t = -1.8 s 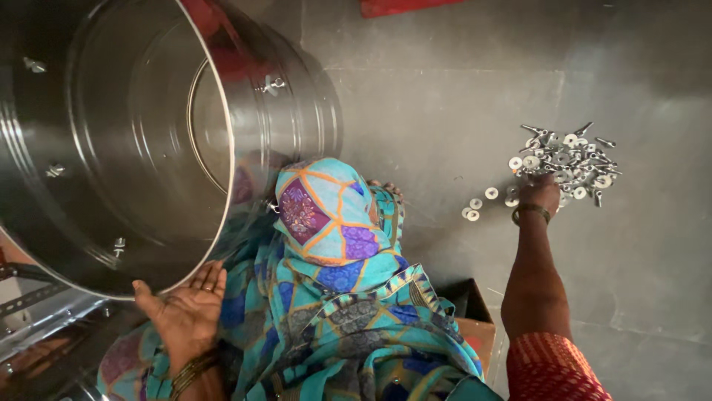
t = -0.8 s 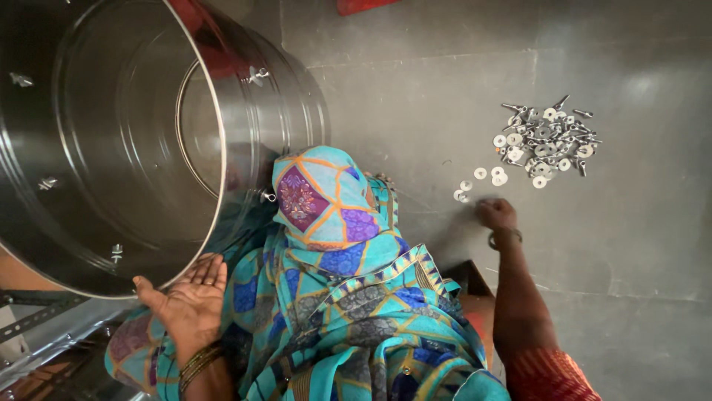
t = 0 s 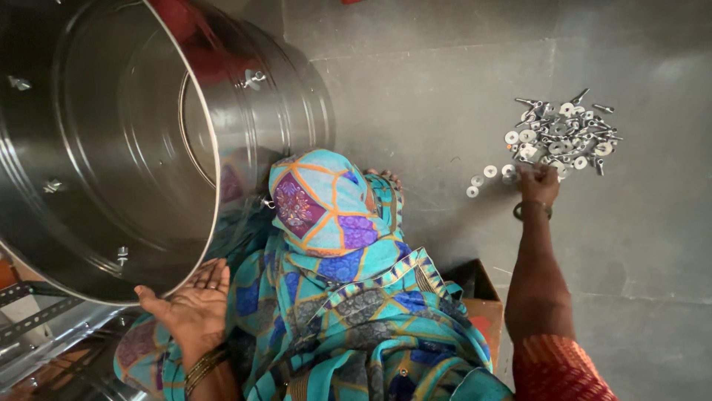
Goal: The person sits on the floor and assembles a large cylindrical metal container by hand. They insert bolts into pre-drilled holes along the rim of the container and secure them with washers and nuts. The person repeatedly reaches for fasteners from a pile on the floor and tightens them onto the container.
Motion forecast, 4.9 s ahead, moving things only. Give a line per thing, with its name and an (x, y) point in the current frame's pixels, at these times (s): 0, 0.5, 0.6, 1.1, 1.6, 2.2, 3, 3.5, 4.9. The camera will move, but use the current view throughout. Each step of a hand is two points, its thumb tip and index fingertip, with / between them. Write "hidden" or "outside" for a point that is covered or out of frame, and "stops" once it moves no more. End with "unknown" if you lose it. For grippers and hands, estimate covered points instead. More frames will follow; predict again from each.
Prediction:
large steel cylindrical container: (145, 143) (150, 145) (149, 144) (166, 181) (169, 160) stops
steel eye bolt: hidden hidden hidden (454, 167) (300, 321) (248, 294) (250, 263) (284, 286) (284, 272)
flat round metal washer: hidden hidden (532, 167) (455, 180) (310, 329) (294, 281) (300, 280) (294, 266) (283, 269)
left hand: (134, 291)/(201, 260) (145, 292)/(210, 263) (148, 289)/(213, 261) (182, 300)/(234, 263) (284, 318)/(303, 306) (246, 305)/(254, 294) (249, 273)/(258, 267) (276, 292)/(284, 285) (282, 279)/(289, 272)
right hand: (522, 164)/(535, 162) (519, 166)/(526, 172) (513, 176)/(522, 181) (453, 162)/(455, 166) (300, 327)/(301, 314) (286, 277)/(289, 276) (291, 272)/(295, 274) (295, 266)/(290, 258) (300, 270)/(291, 264)

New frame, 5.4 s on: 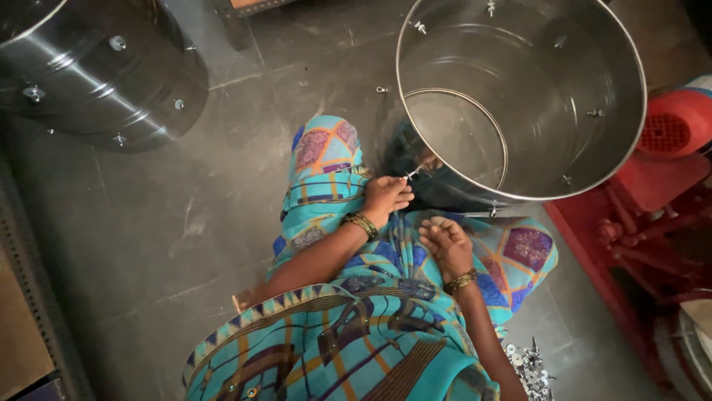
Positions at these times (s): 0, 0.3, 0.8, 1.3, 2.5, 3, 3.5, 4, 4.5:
small metal wing nut: hidden (432, 231) (444, 184) (458, 128) hidden hidden hidden (439, 150) (431, 159)
left hand: (404, 179)/(405, 183) (410, 176)/(411, 181) (415, 172)/(414, 178) (417, 174)/(419, 188) (419, 173)/(422, 189) stops
right hand: (436, 227)/(434, 221) (434, 230)/(433, 220) (429, 225)/(424, 220) (462, 131)/(461, 129) (432, 169)/(431, 167) (426, 163)/(427, 171) (430, 170)/(425, 169) (437, 156)/(430, 157) (435, 164)/(425, 162)

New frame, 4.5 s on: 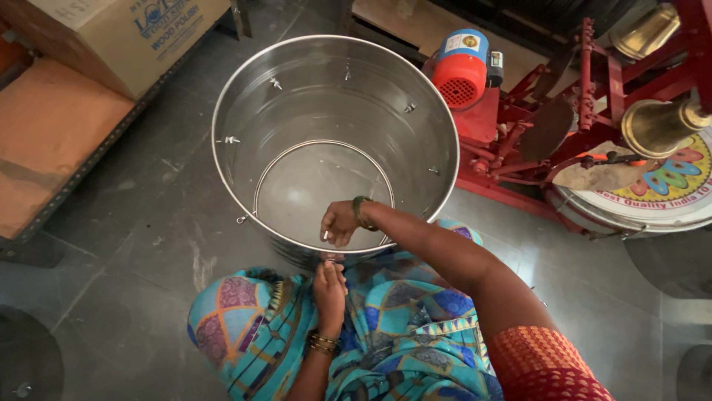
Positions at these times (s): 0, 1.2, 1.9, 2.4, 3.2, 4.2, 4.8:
left hand: (327, 262)/(342, 267) (335, 263)/(346, 267) (335, 263)/(346, 271) (334, 263)/(345, 269) (333, 264)/(343, 271) (333, 261)/(343, 268) (340, 271)/(347, 272)
right hand: (332, 237)/(324, 240) (333, 256)/(328, 257) (329, 254)/(332, 256) (326, 253)/(337, 257) (324, 253)/(328, 256) (306, 227)/(323, 245) (317, 221)/(317, 236)

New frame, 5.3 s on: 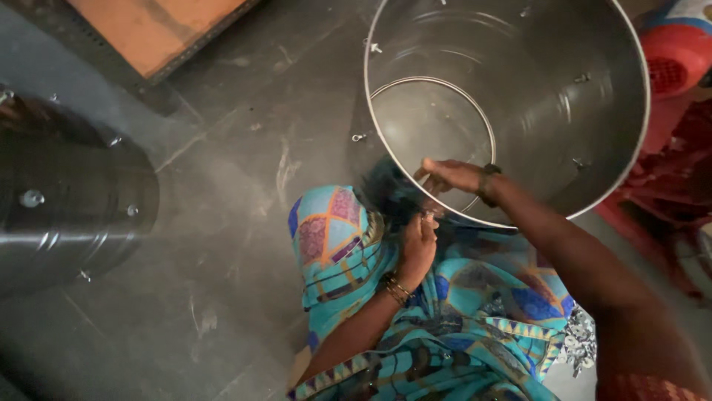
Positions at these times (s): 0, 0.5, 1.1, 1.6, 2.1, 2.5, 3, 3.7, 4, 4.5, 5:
steel eye bolt: (427, 216) (429, 216) (430, 216) (428, 216) (430, 216) (430, 216) (428, 217) (428, 213) (429, 208) (416, 207) hidden
left hand: (429, 218)/(434, 227) (432, 217)/(436, 222) (431, 218)/(437, 226) (429, 216)/(436, 228) (430, 216)/(437, 226) (430, 217)/(437, 225) (429, 218)/(436, 223) (426, 220)/(432, 224) (426, 209)/(432, 217) (418, 201)/(421, 209) (434, 203)/(433, 214)
right hand: (432, 164)/(423, 181) (435, 208)/(430, 209) (439, 216)/(435, 213) (431, 209)/(439, 215) (434, 218)/(433, 212) (434, 215)/(430, 214) (433, 215)/(435, 214) (421, 194)/(421, 188) (566, 102)/(559, 73) outside (449, 186)/(453, 172)

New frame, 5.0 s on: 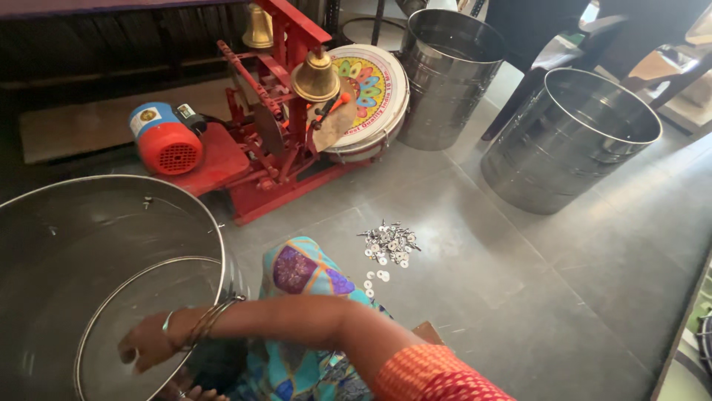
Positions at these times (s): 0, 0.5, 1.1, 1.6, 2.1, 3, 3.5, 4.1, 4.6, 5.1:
large steel cylindrical container: (100, 299) (100, 299) (100, 299) (100, 299) (100, 299) (66, 297) (46, 314) (31, 307) (43, 325) (38, 338)
steel eye bolt: hidden hidden outside outside outside (157, 392) (71, 363) outside outside outside
flat round metal washer: hidden hidden hidden hidden hidden (154, 392) (69, 362) outside outside outside
left hand: (171, 375)/(190, 374) outside/(167, 400) outside outside outside outside outside outside outside outside
right hand: (137, 374)/(129, 360) outside/(141, 392) (176, 388)/(175, 372) (164, 395)/(162, 396) (168, 400)/(166, 397) (153, 386)/(153, 365) (18, 350)/(30, 320) outside outside outside

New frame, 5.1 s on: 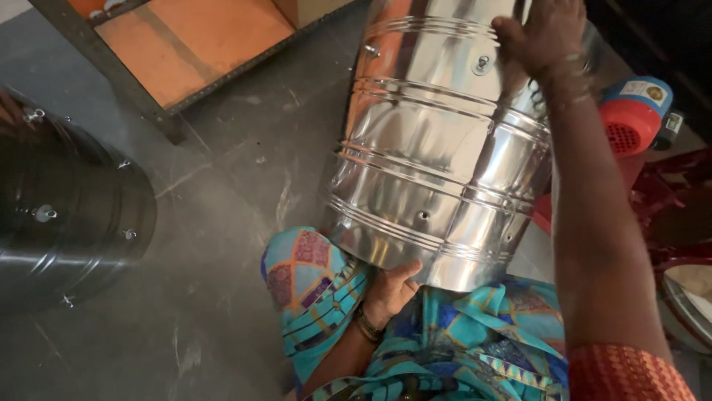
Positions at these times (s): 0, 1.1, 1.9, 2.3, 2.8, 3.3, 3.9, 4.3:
large steel cylindrical container: (445, 139) (443, 116) (455, 125) (473, 136) (469, 132) (449, 129) (462, 122) (470, 122)
left hand: (414, 265)/(413, 260) (432, 176)/(430, 165) (460, 199)/(461, 186) (473, 222)/(475, 207) (435, 194)/(434, 194) (373, 166)/(379, 177) (377, 170)/(378, 175) (390, 164)/(388, 170)
right hand: (497, 34)/outside (496, 201)/(499, 167) (513, 235)/(519, 193) (525, 254)/(534, 216) (592, 296)/(602, 276) (607, 314)/(611, 301) (516, 366)/(513, 366) (485, 380)/(485, 378)

